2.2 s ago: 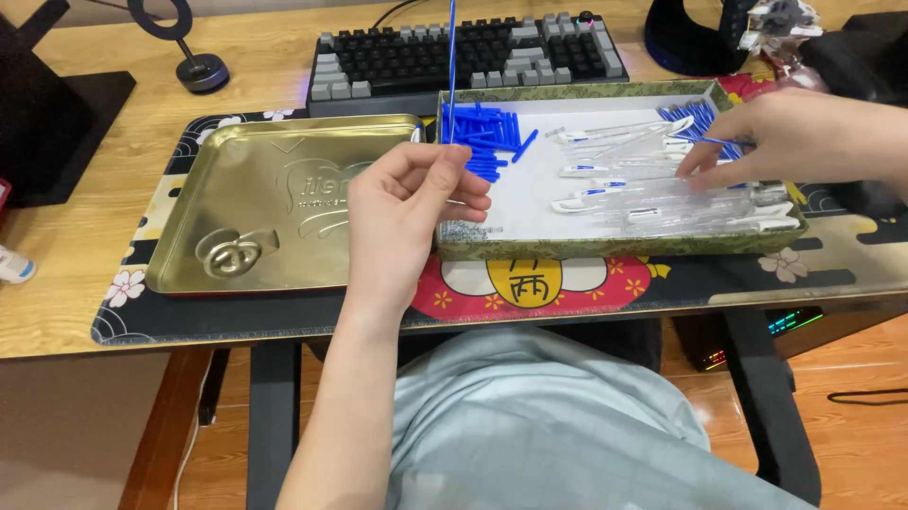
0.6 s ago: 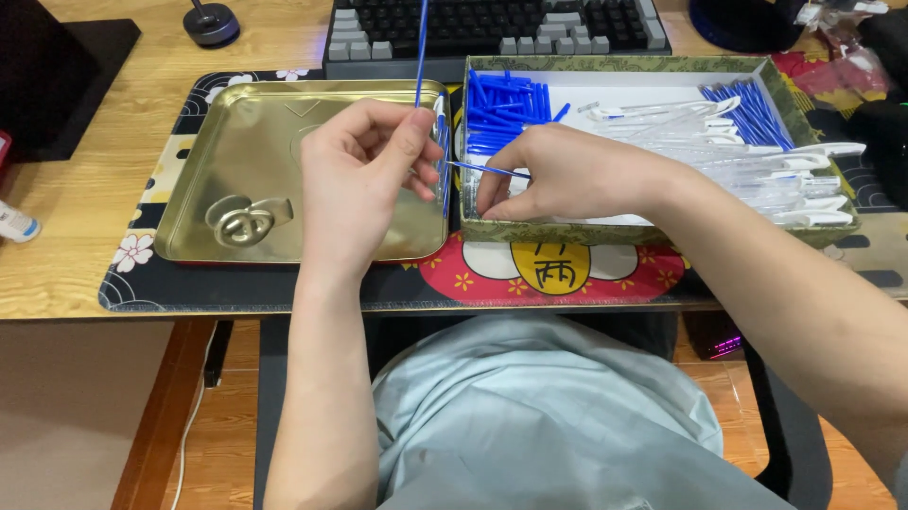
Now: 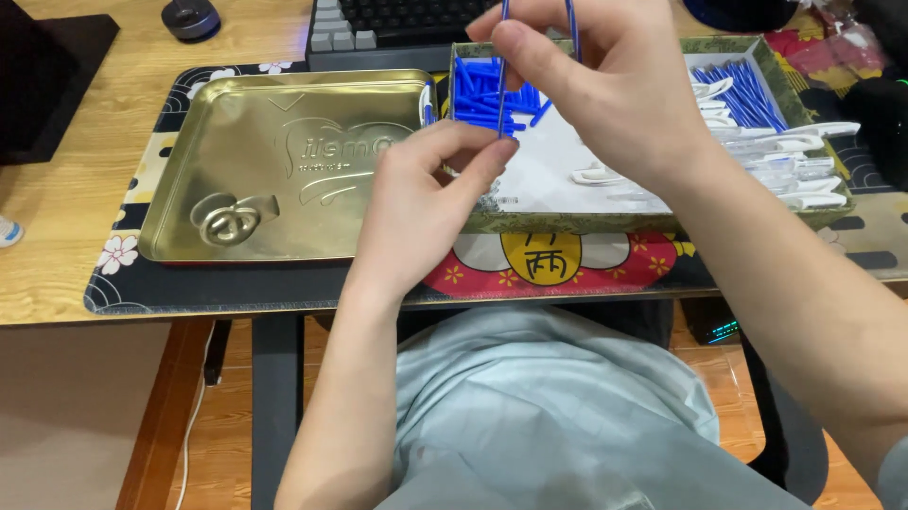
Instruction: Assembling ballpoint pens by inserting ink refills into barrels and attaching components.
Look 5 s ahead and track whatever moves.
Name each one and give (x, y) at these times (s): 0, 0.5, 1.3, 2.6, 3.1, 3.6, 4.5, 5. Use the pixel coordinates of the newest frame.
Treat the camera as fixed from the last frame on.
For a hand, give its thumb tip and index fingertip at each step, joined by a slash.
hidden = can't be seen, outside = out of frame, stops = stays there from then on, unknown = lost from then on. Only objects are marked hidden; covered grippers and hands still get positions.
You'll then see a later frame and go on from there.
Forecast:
blue ink refill: (573, 25) (677, 38) (759, 48) hidden hidden hidden hidden (880, 48)
clear pen barrel with white clip: (427, 111) (427, 111) (427, 111) (392, 134) (372, 143) (349, 80) (367, 88) (445, 97)
blue pen plunger: hidden hidden (429, 90) (419, 100) (392, 111) (373, 26) (392, 40) (462, 48)
blue ink refill: hidden hidden hidden (375, 147) (361, 155) (339, 103) (340, 120) (416, 131)
left hand: (504, 150)/(513, 157) (528, 166)/(530, 169) (336, 141)/(332, 129) (373, 157)/(375, 152) (359, 169)/(360, 157) (332, 128)/(342, 60) (370, 88)/(371, 81) (439, 101)/(454, 75)

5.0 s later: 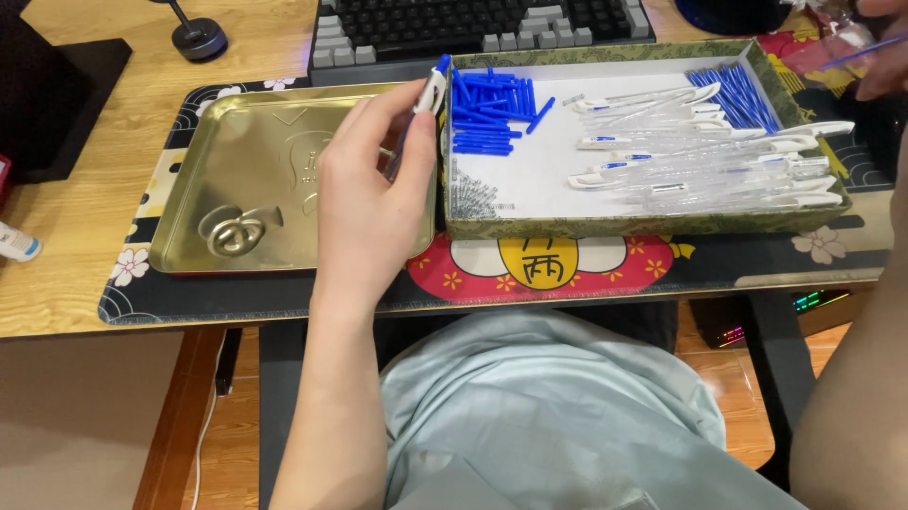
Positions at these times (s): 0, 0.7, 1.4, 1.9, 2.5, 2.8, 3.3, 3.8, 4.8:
blue ink refill: (868, 50) (775, 107) (676, 187) (721, 146) (682, 175) (705, 158) (708, 143) (707, 141) (784, 108)
clear pen barrel with white clip: (417, 116) (437, 135) (534, 172) (551, 180) (543, 180) (538, 178) (546, 185) (545, 185) (579, 205)
blue pen plunger: (441, 67) (420, 75) (480, 110) (512, 134) (504, 132) (508, 137) (513, 129) (519, 138) (624, 160)
blue ink refill: (402, 146) (446, 163) (555, 201) (567, 210) (559, 208) (553, 207) (559, 215) (556, 217) hidden
left hand: (422, 117)/(436, 91) (451, 121)/(420, 91) (545, 167)/(526, 115) (563, 187)/(547, 140) (560, 182)/(540, 128) (551, 181)/(536, 143) (560, 185)/(540, 143) (563, 187)/(542, 149) (600, 228)/(583, 188)
right hand: (847, 86)/(855, 79) (728, 72)/(677, 80) (605, 168)/(562, 158) (645, 124)/(591, 152) (601, 152)/(557, 158) (629, 144)/(579, 158) (631, 140)/(588, 164) (629, 138)/(585, 163) (641, 132)/(628, 152)

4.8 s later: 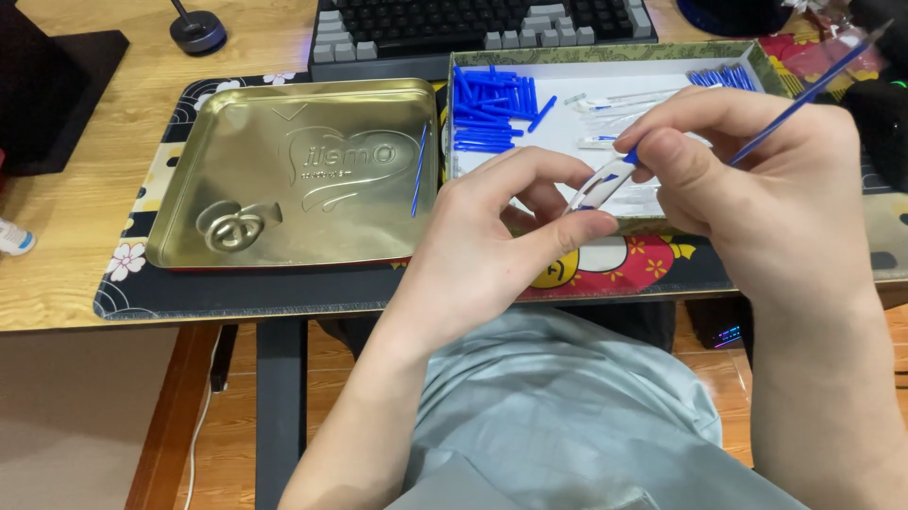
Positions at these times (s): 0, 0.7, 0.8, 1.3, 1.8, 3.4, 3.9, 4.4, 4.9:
blue ink refill: (794, 106) (794, 14) outside (504, 52) (490, 52) hidden (833, 0) (789, 92) hidden
clear pen barrel with white clip: (585, 203) (580, 273) (586, 270) (578, 276) (577, 275) hidden (774, 40) (764, 126) (826, 12)
blue pen plunger: (631, 157) (646, 77) (573, 46) (493, 76) (485, 78) hidden hidden hidden hidden
blue ink refill: hidden (566, 300) (570, 298) (559, 301) (559, 302) (555, 51) (480, 33) (441, 33) (428, 44)
left hand: (606, 226)/(589, 186) (609, 243)/(624, 238) (614, 240)/(629, 245) (614, 254)/(619, 261) (611, 246)/(610, 264) (530, 150)/(546, 154) (487, 125)/(502, 127) (463, 118)/(475, 121) (447, 116)/(465, 117)
right hand: (649, 129)/(634, 149) (691, 15)/(658, 35) (611, 20)/(610, 28) (509, 65)/(510, 61) (492, 69)/(506, 68) unknown

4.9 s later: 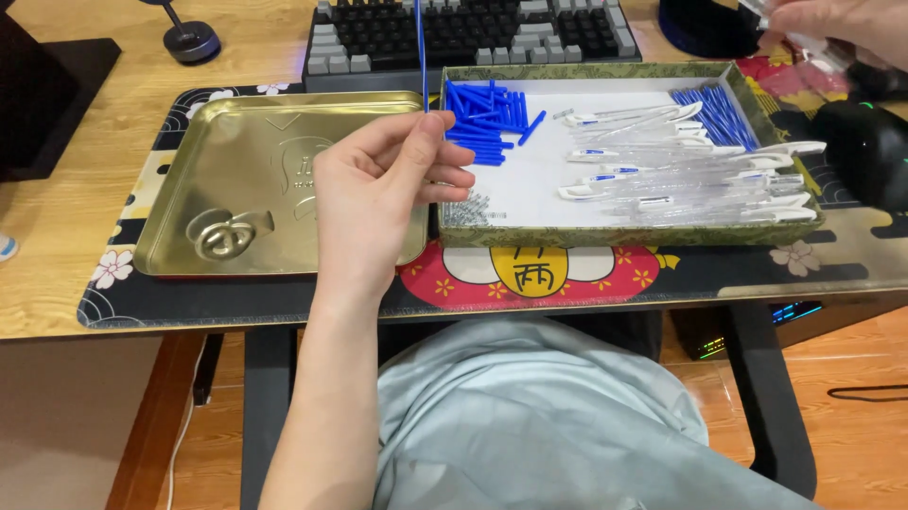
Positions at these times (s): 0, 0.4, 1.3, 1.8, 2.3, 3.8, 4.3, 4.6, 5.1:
blue ink refill: hidden hidden (690, 82) (588, 126) (481, 173) hidden (722, 58) (696, 74) (726, 43)
clear pen barrel with white clip: (794, 31) (731, 31) hidden hidden hidden hidden hidden hidden hidden
blue ink refill: (421, 54) (424, 53) (498, 67) (529, 77) (430, 60) hidden hidden hidden hidden
left hand: (439, 122)/(456, 123) (439, 120)/(460, 118) (490, 152)/(507, 164) (490, 169)/(504, 172) (430, 134)/(447, 143) (386, 128)/(407, 123) (368, 143)/(382, 148) (368, 168)/(357, 157) (262, 178)/(241, 186)
right hand: (755, 52)/(746, 28) (739, 17)/(731, 33) (665, 116)/(674, 119) outside/(610, 4) (470, 213)/(468, 217) unknown

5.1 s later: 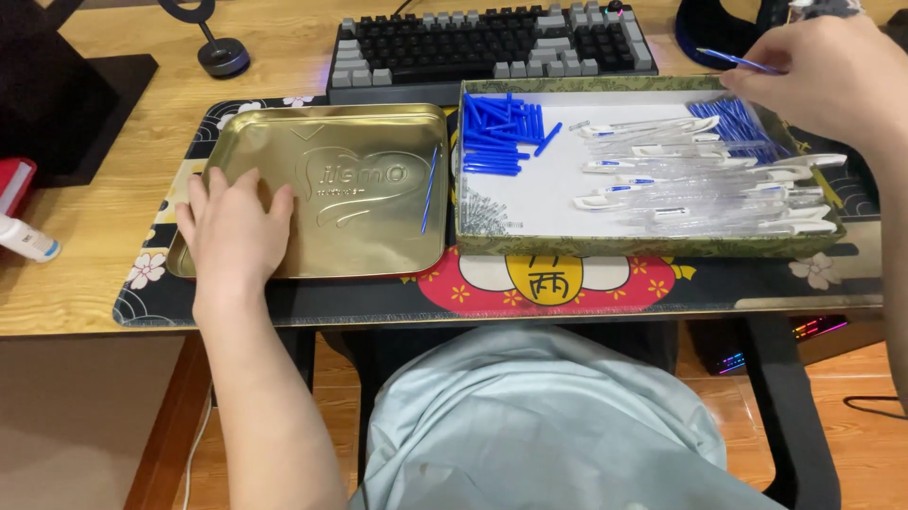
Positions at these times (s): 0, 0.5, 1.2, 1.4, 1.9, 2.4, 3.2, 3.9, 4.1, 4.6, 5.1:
blue ink refill: (741, 61) (803, 59) (851, 73) (863, 77) (863, 77) (854, 83) (815, 105) (674, 75) (766, 48) (746, 90) (745, 95)
blue ink refill: (430, 188) (430, 188) (441, 168) (437, 192) (442, 185) (438, 183) (382, 167) (623, 74) (749, 45) hidden hidden
left hand: (287, 187)/(266, 195) (390, 183)/(374, 191) (434, 203)/(439, 182) (426, 199)/(433, 187) (436, 205)/(442, 187) (434, 211)/(438, 191) (349, 207)/(329, 202) (532, 173)/(541, 149) (429, 150)/(447, 136) (364, 145)/(384, 139) (381, 155)/(397, 149)
right hand: (724, 74)/(757, 73) (754, 65)/(760, 109) (784, 75)/(770, 102) (794, 79)/(777, 107) (793, 82)/(778, 106) (783, 91)/(772, 113) (741, 106)/(730, 126) (610, 87)/(615, 101) (740, 69)/(775, 74) (755, 115)/(781, 105) (737, 109)/(761, 100)

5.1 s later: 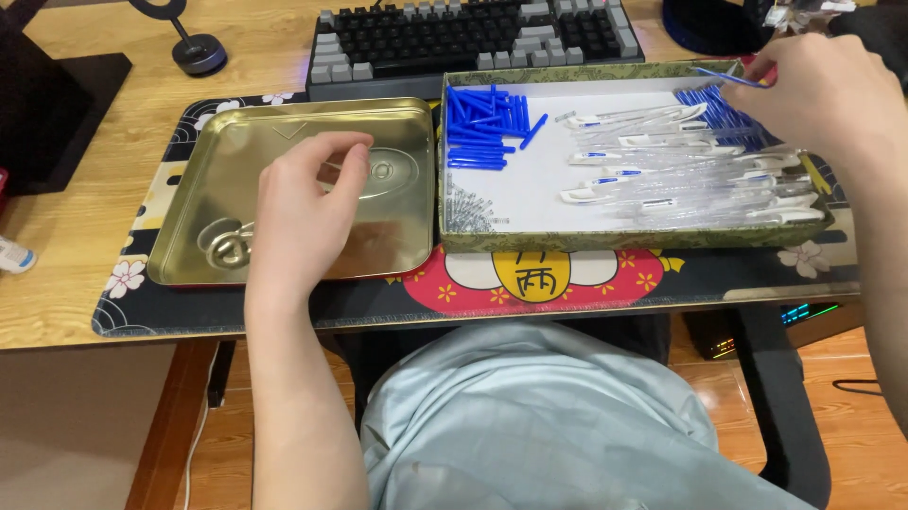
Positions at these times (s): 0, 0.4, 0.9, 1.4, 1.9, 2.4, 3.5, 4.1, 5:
clear pen barrel with white clip: (648, 118) (648, 118) (648, 118) (648, 118) (634, 117) (638, 113) (416, 143) (443, 157) (460, 166)
left hand: (361, 152)/(378, 145) (414, 165)/(433, 158) (400, 164)/(419, 158) (410, 166)/(426, 161) (423, 174)/(442, 167) (421, 175)/(442, 167) (420, 116)/(440, 101) (449, 135)/(471, 123) (471, 149)/(483, 155)
right hand: (727, 93)/(751, 83) (740, 83)/(763, 63) (729, 95)/(784, 108) (693, 106)/(712, 105) (656, 109)/(679, 136) (647, 110)/(638, 114) (550, 125)/(548, 113) (546, 127)/(548, 126) (563, 134)/(567, 137)

